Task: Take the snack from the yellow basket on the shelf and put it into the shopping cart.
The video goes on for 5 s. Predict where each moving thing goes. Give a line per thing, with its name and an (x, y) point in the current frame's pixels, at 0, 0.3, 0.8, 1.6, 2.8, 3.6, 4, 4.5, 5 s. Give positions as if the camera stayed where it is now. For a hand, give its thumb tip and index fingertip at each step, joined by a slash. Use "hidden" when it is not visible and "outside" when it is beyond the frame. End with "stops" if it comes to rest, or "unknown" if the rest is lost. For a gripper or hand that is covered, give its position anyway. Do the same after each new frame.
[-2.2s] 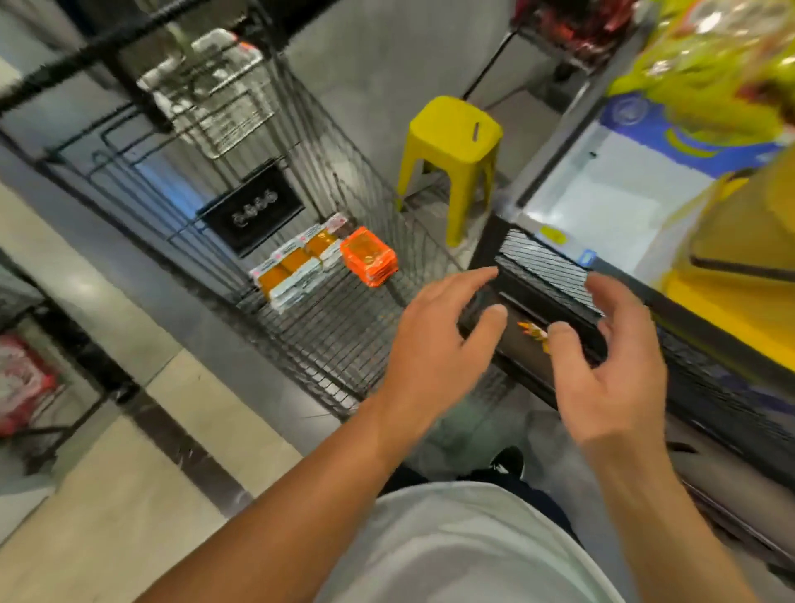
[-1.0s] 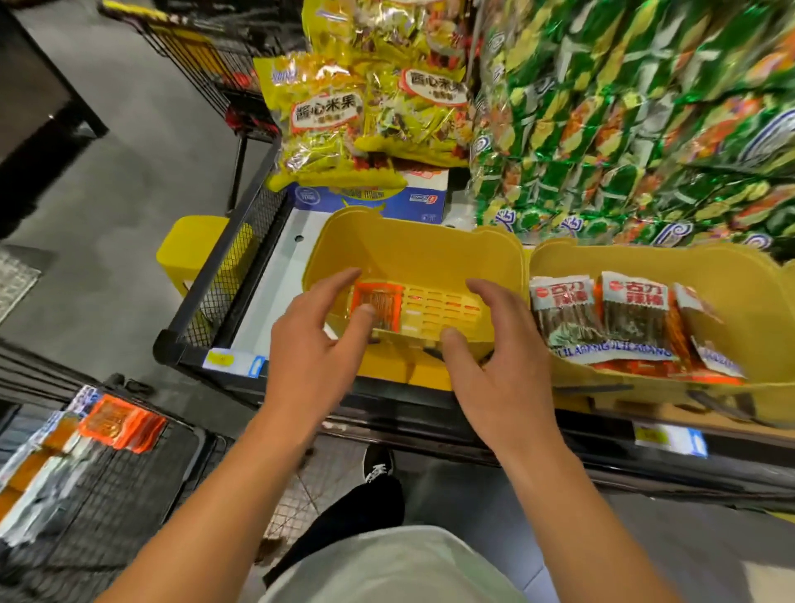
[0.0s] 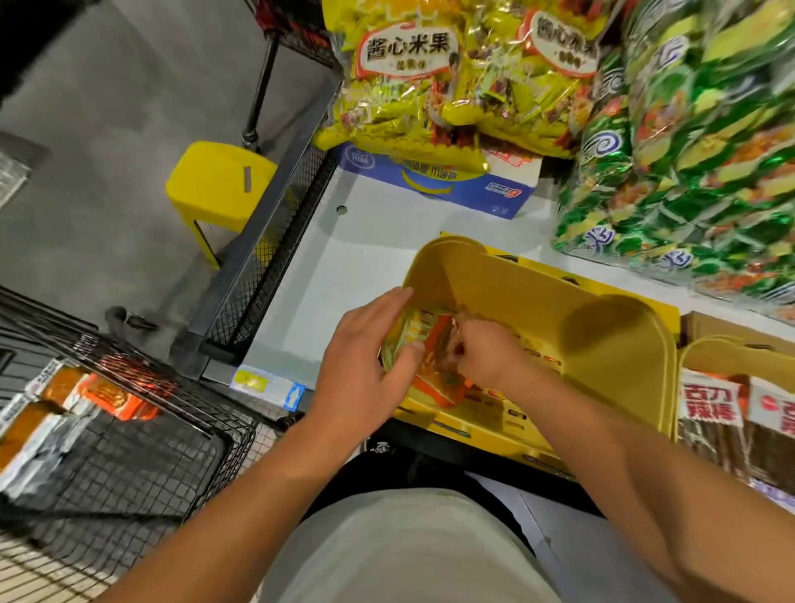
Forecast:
orange snack packets: (440, 361) (507, 342) (743, 415) outside (765, 418) (769, 410) (750, 400) (723, 391) (680, 385)
white and brown spicy stick packets: (773, 441) (773, 441) (773, 441) (773, 441) (773, 441) outside outside outside (690, 426)
left hand: (416, 343)/(409, 290) (457, 306)/(449, 265) (690, 378)/(736, 395) (761, 413)/(769, 387) (708, 390)/(717, 383) (711, 379)/(727, 378) (692, 375)/(709, 375) (666, 368)/(682, 369) (631, 367)/(641, 367)
right hand: (451, 356)/(457, 326) (513, 329)/(516, 327) (687, 449)/(696, 414) outside (784, 459)/outside outside (789, 474)/outside outside (676, 435)/(722, 401)

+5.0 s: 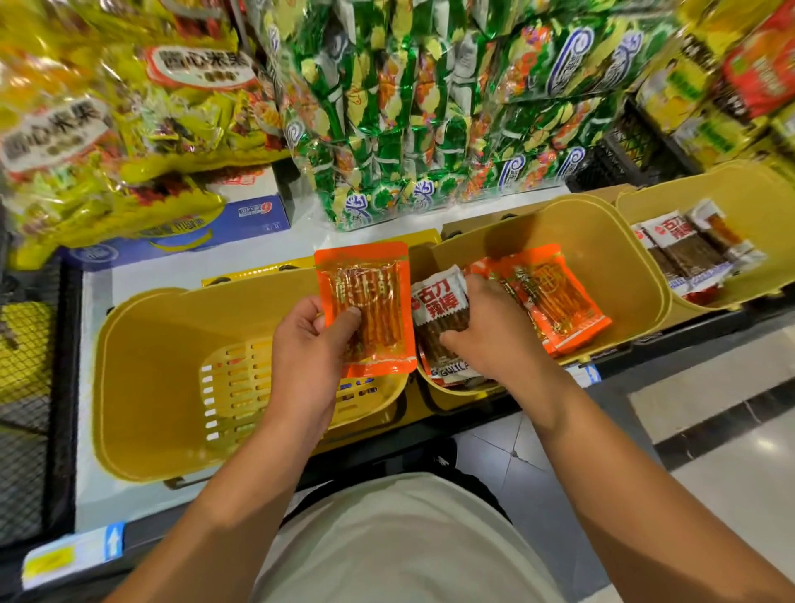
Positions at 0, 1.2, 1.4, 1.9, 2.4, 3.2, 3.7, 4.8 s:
orange snack packets: (368, 310) (531, 298) (542, 303) (522, 286) (499, 274) (549, 286) (548, 267) (258, 550)
white and brown spicy stick packets: (445, 322) (699, 223) (706, 219) (698, 223) (695, 226) (735, 223) (730, 227) (478, 473)
left hand: (353, 312)/(354, 309) (523, 311)/(511, 284) (533, 312)/(507, 255) (509, 295)/(511, 281) (497, 289)/(468, 230) (542, 292)/(549, 278) (543, 272)/(536, 243) (245, 563)/(219, 527)
right hand: (441, 335)/(460, 288) (643, 229)/(682, 183) (642, 231)/(683, 188) (640, 232)/(676, 192) (638, 235)/(676, 188) (667, 229)/(707, 189) (668, 237)/(703, 193) (440, 432)/(439, 332)

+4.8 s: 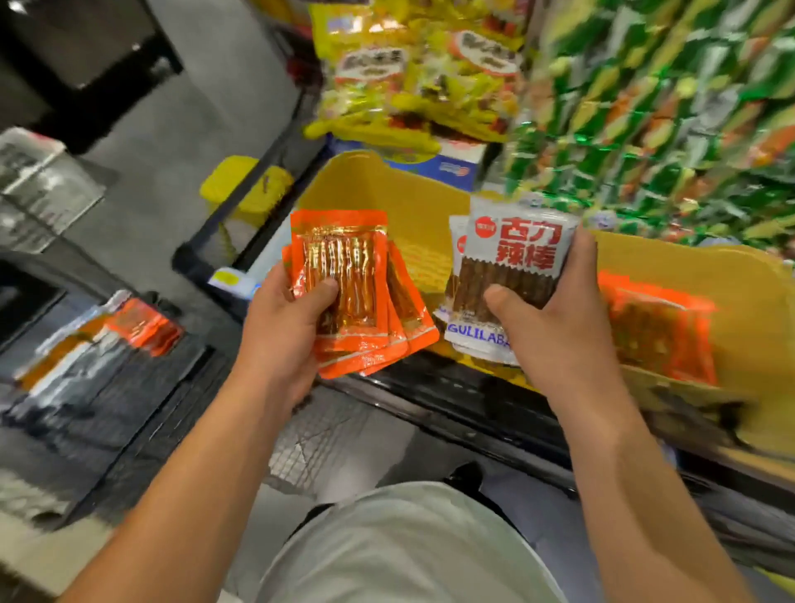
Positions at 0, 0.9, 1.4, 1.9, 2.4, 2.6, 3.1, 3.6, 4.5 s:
orange snack packets: (345, 286) outside outside outside (23, 363) (68, 346) (118, 319) (131, 319) (112, 314)
white and brown spicy stick packets: (507, 280) (44, 331) outside outside (85, 334) (120, 338) (145, 352) (148, 357) (82, 337)
left hand: (336, 284)/(339, 255) outside outside outside (24, 366)/(17, 356) (66, 352)/(62, 342) (119, 324)/(103, 316) (116, 331)/(119, 330) (69, 338)/(74, 328)
right hand: (495, 286)/(539, 220) (53, 360)/(41, 298) (5, 326)/outside outside (76, 339)/(81, 310) (114, 342)/(113, 315) (141, 356)/(150, 321) (143, 361)/(156, 325) (86, 342)/(68, 317)

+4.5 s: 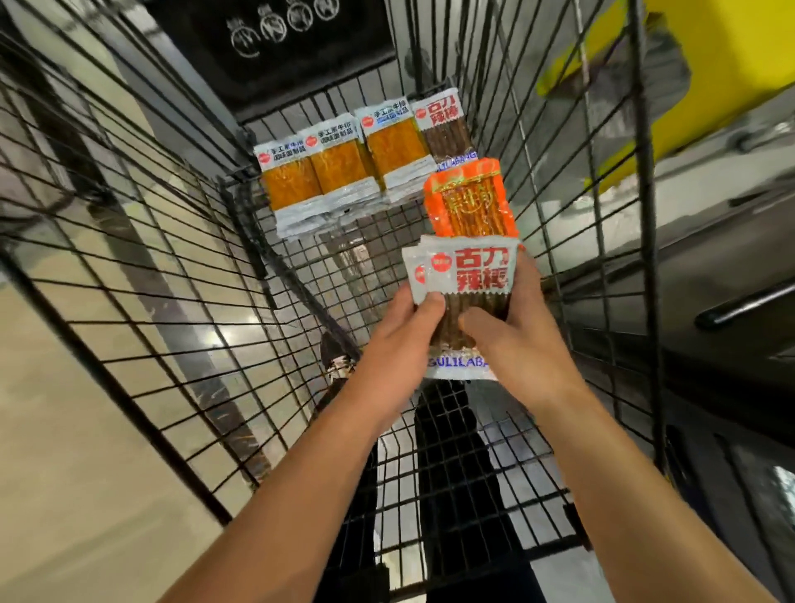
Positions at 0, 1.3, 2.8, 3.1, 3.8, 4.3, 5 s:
white and brown spicy stick packets: (467, 306) (424, 100) (446, 119) stops
left hand: (447, 293)/(461, 272) (409, 78)/(404, 90) (407, 175)/(409, 125) (424, 154)/(420, 132) (457, 124)/(445, 104) (616, 294)/(569, 172) unknown
right hand: (461, 314)/(471, 249) outside (553, 39)/outside (553, 39)/outside (545, 74)/outside (764, 368)/outside unknown

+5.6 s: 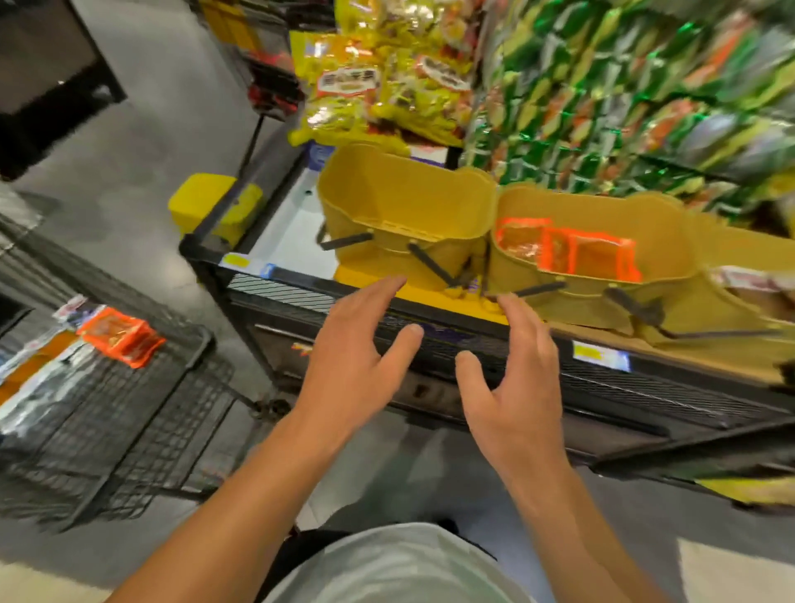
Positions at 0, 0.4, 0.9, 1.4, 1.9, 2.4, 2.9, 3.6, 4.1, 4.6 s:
orange snack packets: (602, 257) (602, 257) (602, 257) (585, 268) (621, 196) (565, 204) (498, 187) (508, 196) (541, 176) (531, 194)
left hand: (417, 326)/(403, 276) (588, 299)/(567, 256) (579, 234)/(568, 207) (570, 223)/(561, 207) (567, 198)/(550, 195) (547, 198)/(555, 188) (494, 161)/(503, 163) (503, 193)/(520, 177) (535, 174)/(551, 162) (526, 193)/(533, 169)
right hand: (464, 351)/(496, 295) (614, 326)/(652, 280) (612, 245)/(641, 215) (569, 267)/(590, 230) (644, 180)/(636, 184) (585, 221)/(584, 211) (546, 238)/(564, 240) (581, 234)/(590, 223) (596, 173)/(594, 168) (585, 274)/(608, 249)

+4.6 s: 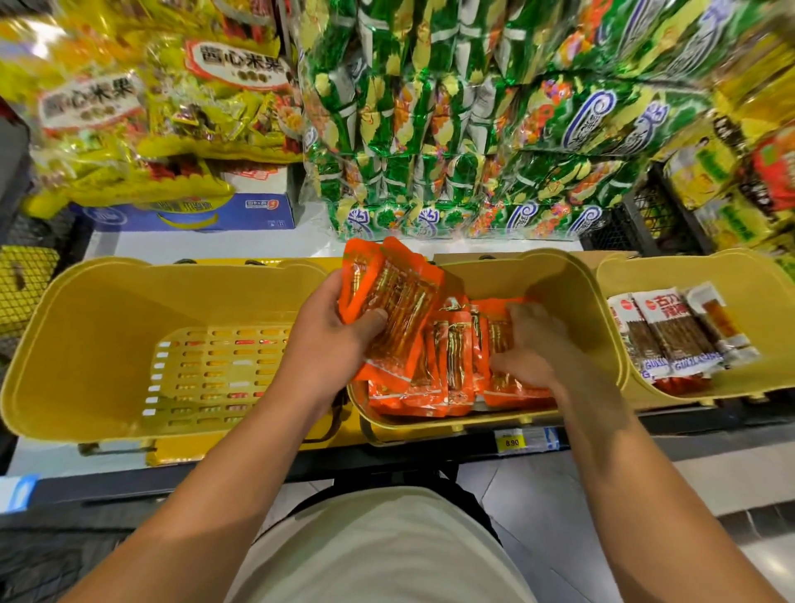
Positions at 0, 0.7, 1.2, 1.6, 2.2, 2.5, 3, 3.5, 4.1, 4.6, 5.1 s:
orange snack packets: (390, 308) (423, 310) (353, 307) (324, 308) (379, 315) (369, 327) (354, 307) (352, 307) (334, 309) stops
orange snack packets: hidden hidden (520, 348) (520, 348) (520, 348) (520, 348) (508, 350) (504, 338) (435, 348) (412, 356) (440, 338)
left hand: (383, 309)/(383, 271) (414, 315)/(414, 287) (348, 318)/(339, 284) (317, 317)/(305, 284) (376, 328)/(360, 285) (362, 341)/(346, 294) (350, 314)/(330, 276) (347, 317)/(330, 280) (328, 318)/(317, 288) (322, 318)/(309, 288) (325, 320)/(309, 288)
right hand: (490, 364)/(510, 311) (445, 274)/(466, 263) (415, 295)/(441, 287) (426, 342)/(454, 315) (398, 329)/(418, 345) (396, 343)/(406, 369) (493, 369)/(535, 308) (507, 347)/(516, 322) (424, 343)/(439, 330) (397, 363)/(416, 348) (443, 325)/(444, 315)

